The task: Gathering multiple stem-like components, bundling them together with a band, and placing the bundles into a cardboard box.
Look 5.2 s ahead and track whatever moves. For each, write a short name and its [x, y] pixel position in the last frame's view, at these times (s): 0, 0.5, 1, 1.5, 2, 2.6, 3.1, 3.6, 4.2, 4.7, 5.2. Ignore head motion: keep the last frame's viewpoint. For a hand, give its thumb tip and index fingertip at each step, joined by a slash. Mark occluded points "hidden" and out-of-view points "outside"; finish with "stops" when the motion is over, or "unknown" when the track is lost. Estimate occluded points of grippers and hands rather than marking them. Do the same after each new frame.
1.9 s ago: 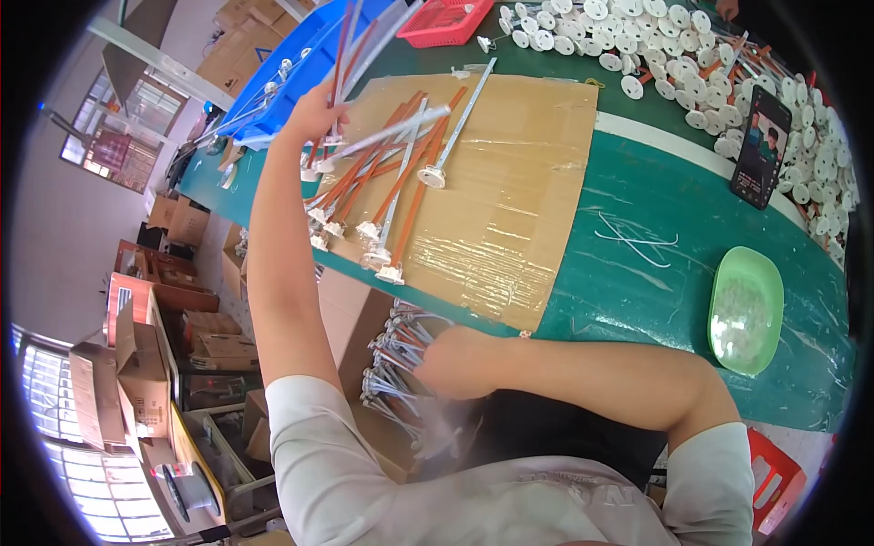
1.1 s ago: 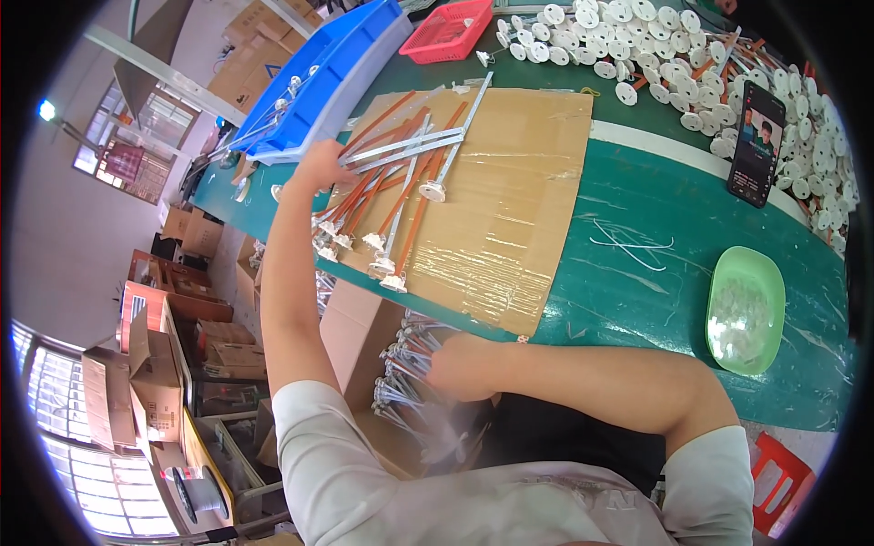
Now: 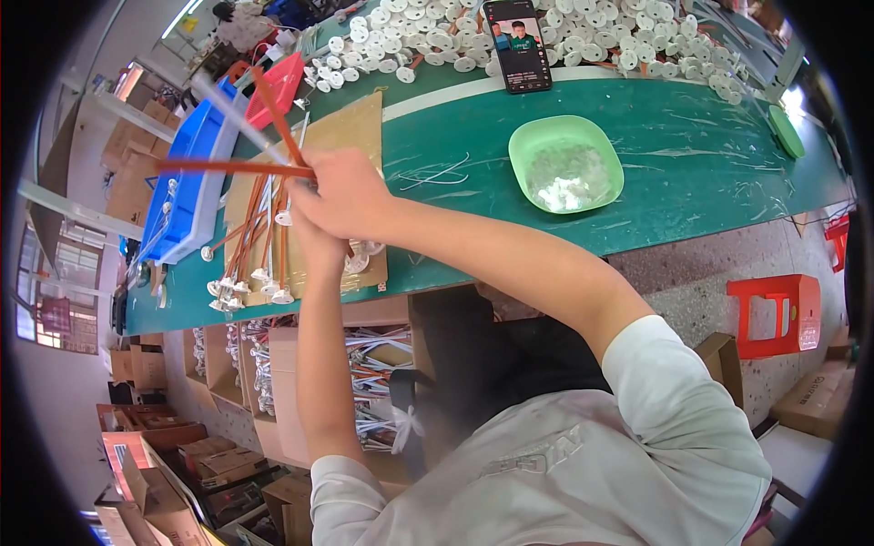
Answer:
bundle of LED strips with white caps: [314, 184] [340, 142] [339, 150] [350, 147] [349, 155] [362, 137] [367, 136] [362, 141] [359, 150] [359, 157] [349, 153]
loose pile of LED strips with white caps: [249, 232] [249, 232] [249, 232] [249, 232] [249, 232] [249, 232] [251, 241] [250, 243] [247, 252] [255, 242] [251, 239]
left hand: [341, 189]/[330, 181] [241, 222]/[239, 221] [293, 198]/[277, 202] [261, 232]/[256, 231] [290, 239]/[276, 242] [354, 184]/[345, 177] [194, 271]/[191, 283] [221, 241]/[208, 248] [203, 312]/[212, 292] [223, 271]/[219, 281] [329, 184]/[310, 191]
right hand: [292, 202]/[300, 172] [302, 123]/[303, 128] [314, 166]/[323, 172] [321, 159]/[331, 166] [320, 166]/[330, 168] [324, 145]/[334, 144] [342, 131]/[355, 150] [337, 139]/[352, 159] [332, 148]/[350, 168] [331, 154]/[349, 172] [325, 155]/[342, 175]

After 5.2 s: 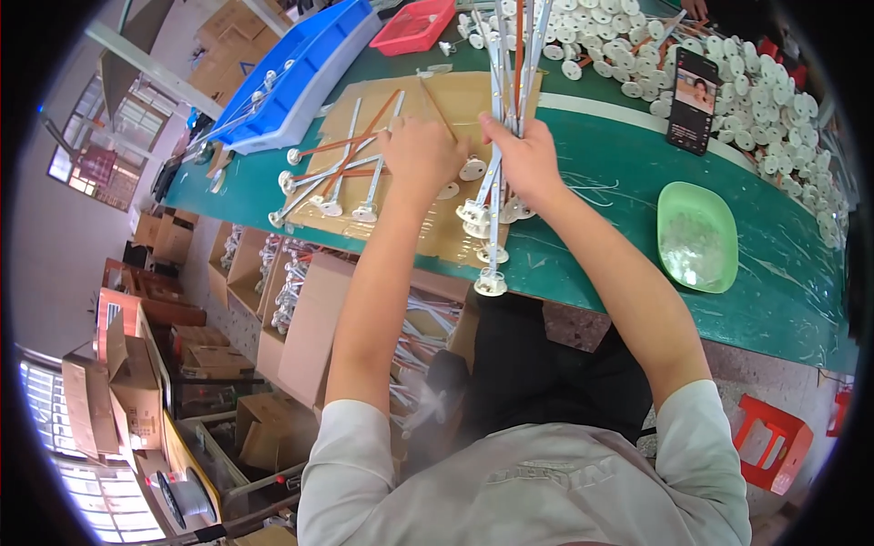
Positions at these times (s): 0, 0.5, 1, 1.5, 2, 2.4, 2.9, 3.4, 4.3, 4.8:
bundle of LED strips with white caps: [508, 126] [525, 107] [598, 359] [620, 397] [621, 389] [612, 410] [658, 414] [629, 409] [539, 358] [625, 414]
white twist tie: [593, 190] [593, 190] [593, 190] [593, 190] [593, 190] [593, 190] [593, 190] [593, 190] [570, 181] [587, 429]
left hand: [459, 143]/[435, 141] [404, 129]/[404, 130] [562, 396]/[578, 361] [630, 415]/[639, 368] [649, 410]/[642, 359] [651, 435]/[660, 394] [615, 443]/[634, 358] [611, 439]/[622, 422] [537, 372]/[564, 366] [607, 446]/[637, 410]
right hand: [483, 116]/[490, 143] [496, 91]/[504, 120] [574, 389]/[581, 356] [579, 389]/[590, 362] [577, 340]/[569, 333] [593, 378]/[587, 371] [656, 403]/[642, 412] [598, 419]/[603, 410] [608, 209]/[609, 192] [619, 449]/[617, 446]

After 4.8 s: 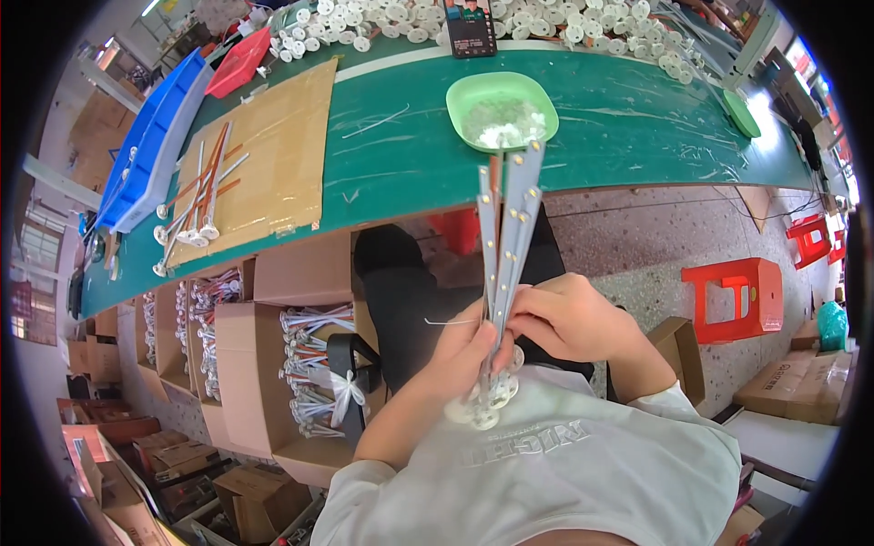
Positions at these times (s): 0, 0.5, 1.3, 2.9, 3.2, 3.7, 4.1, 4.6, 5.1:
bundle of LED strips with white caps: [500, 293] [506, 316] [482, 298] [481, 287] [476, 287] [475, 288] [489, 293] [481, 292] [474, 281]
white twist tie: [462, 322] [480, 341] [490, 323] [489, 316] [486, 311] [489, 308] [489, 305] [488, 301] [488, 297]
left hand: [491, 328]/[520, 290] [501, 346]/[525, 324] [488, 320]/[498, 308] [475, 303]/[488, 293] [475, 306]/[486, 308] [475, 309]/[478, 310] [487, 312]/[484, 316] [479, 313]/[475, 322] [475, 294]/[475, 306]
right hand: [512, 329]/[507, 326] [530, 342]/[545, 334] [497, 330]/[488, 323] [508, 318]/[504, 306] [495, 318]/[491, 309] [500, 301]/[499, 287] [500, 313]/[502, 302] [498, 309]/[499, 301] [510, 293]/[508, 279]

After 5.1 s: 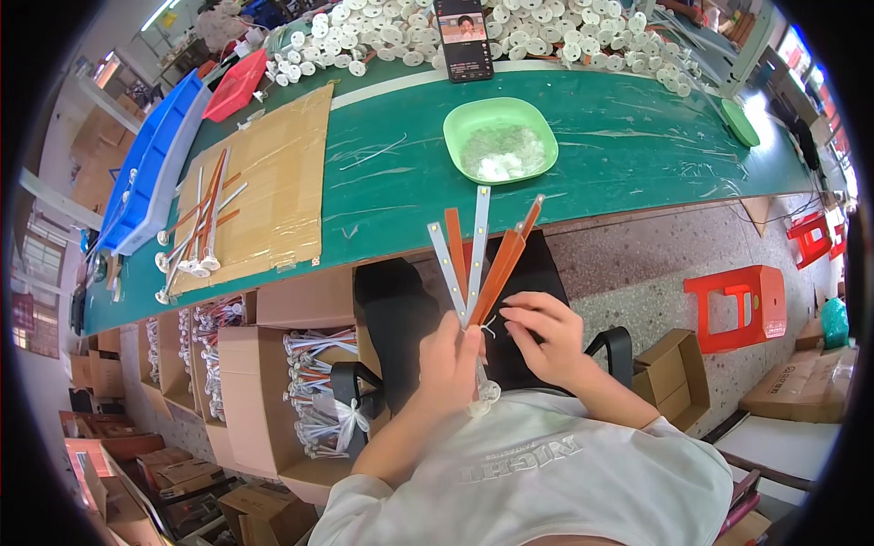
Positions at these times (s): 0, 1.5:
bundle of LED strips with white caps: [474, 311] [317, 444]
left hand: [475, 325]/[475, 336] [315, 444]/[317, 435]
right hand: [510, 322]/[508, 309] [342, 198]/[350, 190]

